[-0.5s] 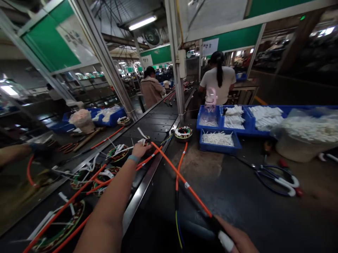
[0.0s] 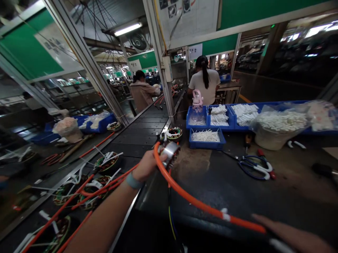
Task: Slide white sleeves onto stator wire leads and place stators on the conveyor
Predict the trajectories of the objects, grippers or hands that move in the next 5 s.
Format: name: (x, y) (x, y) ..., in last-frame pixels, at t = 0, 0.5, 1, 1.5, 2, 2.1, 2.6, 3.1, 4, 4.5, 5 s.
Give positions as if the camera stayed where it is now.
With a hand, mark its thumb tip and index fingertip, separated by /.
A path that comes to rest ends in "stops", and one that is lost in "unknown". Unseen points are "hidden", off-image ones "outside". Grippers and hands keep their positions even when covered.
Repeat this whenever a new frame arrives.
ring stator with orange cable: (168, 153) (203, 182) (202, 180) (202, 179) (203, 180) (203, 179) (203, 181) (202, 183) (205, 177) (206, 175) (209, 181)
thin white cable tie: hidden hidden hidden hidden hidden hidden hidden hidden hidden (242, 189) (240, 207)
left hand: (168, 155)/(169, 156) (219, 202)/(216, 187) (218, 197)/(216, 186) (218, 196)/(216, 186) (218, 196)/(216, 186) (218, 196)/(216, 185) (217, 197)/(217, 186) (218, 195)/(218, 187) (218, 190)/(218, 183) (219, 191)/(218, 181) (211, 197)/(209, 180)

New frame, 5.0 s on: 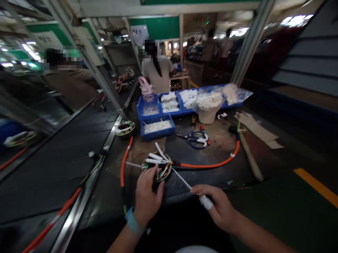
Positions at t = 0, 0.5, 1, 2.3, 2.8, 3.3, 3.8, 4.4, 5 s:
thin white cable tie: (182, 179) (172, 191) (161, 183) (161, 184) (164, 172) (166, 163) (168, 155) (150, 147) (138, 151)
left hand: (161, 182)/(156, 167) (153, 184)/(146, 168) (162, 174)/(165, 172) (167, 180)/(172, 178) (165, 180)/(164, 177) (155, 186)/(156, 169) (166, 186)/(160, 177) (164, 186)/(159, 175) (155, 186)/(154, 173)
right hand: (206, 202)/(200, 198) (203, 211)/(195, 210) (173, 186)/(170, 186) (169, 185)/(172, 185) (160, 167)/(160, 174) (191, 172)/(183, 161) (241, 134)/(239, 129) (189, 146)/(188, 147) (165, 182)/(159, 157)

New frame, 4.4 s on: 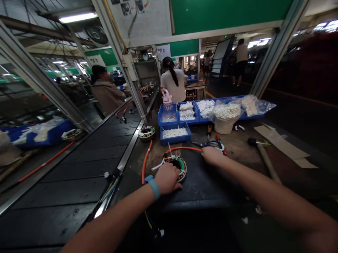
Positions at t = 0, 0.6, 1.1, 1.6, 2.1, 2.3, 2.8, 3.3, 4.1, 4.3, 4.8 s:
ring stator with orange cable: (174, 169) (172, 171) (172, 170) (171, 171) (169, 172) (168, 173) (171, 175) stops
thin white cable tie: (170, 150) (161, 152) (161, 152) (161, 152) (161, 152) (161, 152) (153, 158) (149, 168) stops
left hand: (180, 189)/(175, 177) (172, 187)/(171, 174) (175, 185)/(173, 178) (173, 186)/(173, 178) (153, 168)/(165, 158) (158, 180)/(164, 171) (168, 188)/(167, 183) (177, 186)/(173, 180) (171, 187)/(173, 184) stops
right hand: (205, 154)/(204, 155) (181, 185)/(176, 161) (179, 184)/(174, 162) (181, 181)/(172, 162) (188, 176)/(181, 169) (181, 180)/(174, 174) (185, 174)/(181, 175) (188, 174)/(184, 172) (188, 215)/(173, 194) (183, 217)/(173, 195) (179, 195)/(170, 192)

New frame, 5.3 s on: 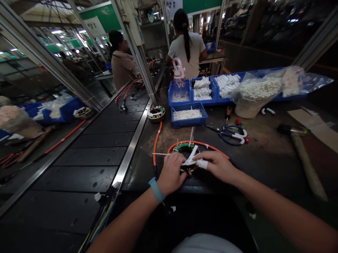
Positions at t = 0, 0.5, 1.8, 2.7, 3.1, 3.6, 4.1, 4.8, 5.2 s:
white insulating sleeve: hidden hidden (209, 178) (189, 168) (194, 164) (194, 166) (195, 165) hidden hidden
left hand: (188, 172)/(187, 161) (184, 170)/(187, 157) (188, 172)/(188, 154) (191, 172)/(191, 154) (191, 167)/(192, 156) (190, 167)/(192, 153) (191, 164)/(191, 155) (193, 169)/(196, 161) (197, 172)/(193, 161)
right hand: (197, 163)/(191, 160) (207, 118)/(204, 112) (220, 184)/(214, 178) (197, 169)/(192, 168) (196, 168)/(194, 162) (208, 172)/(201, 170) (199, 167)/(200, 156) (201, 160)/(199, 161) (201, 165)/(198, 162)

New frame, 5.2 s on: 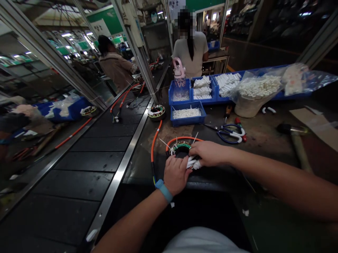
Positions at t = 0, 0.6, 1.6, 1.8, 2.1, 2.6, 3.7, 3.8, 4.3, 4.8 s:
thin white cable tie: hidden hidden hidden hidden (222, 139) (204, 183) (195, 165) stops
right hand: (196, 162)/(193, 160) (230, 115)/(228, 112) (270, 95)/(270, 93) (280, 87)/(284, 81) (241, 158)/(237, 154) (229, 213)/(223, 210) (198, 170)/(196, 164) stops

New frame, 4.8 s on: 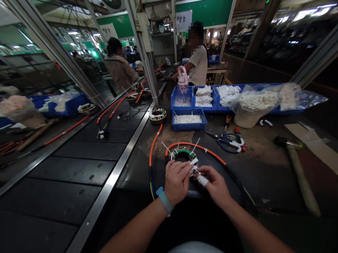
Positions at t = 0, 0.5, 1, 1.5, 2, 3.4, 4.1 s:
thin white cable tie: (196, 170) (193, 170) (197, 171) (198, 170) (195, 170) (187, 176) hidden
left hand: (189, 172)/(195, 167) (189, 172)/(195, 167) (189, 172)/(195, 167) (189, 172)/(195, 167) (190, 172)/(195, 166) (195, 174)/(188, 174) (190, 177)/(187, 170)
right hand: (197, 177)/(197, 171) (194, 175)/(199, 169) (197, 176)/(200, 171) (197, 177)/(200, 173) (195, 175)/(200, 172) (187, 161)/(190, 165) (198, 177)/(188, 164)

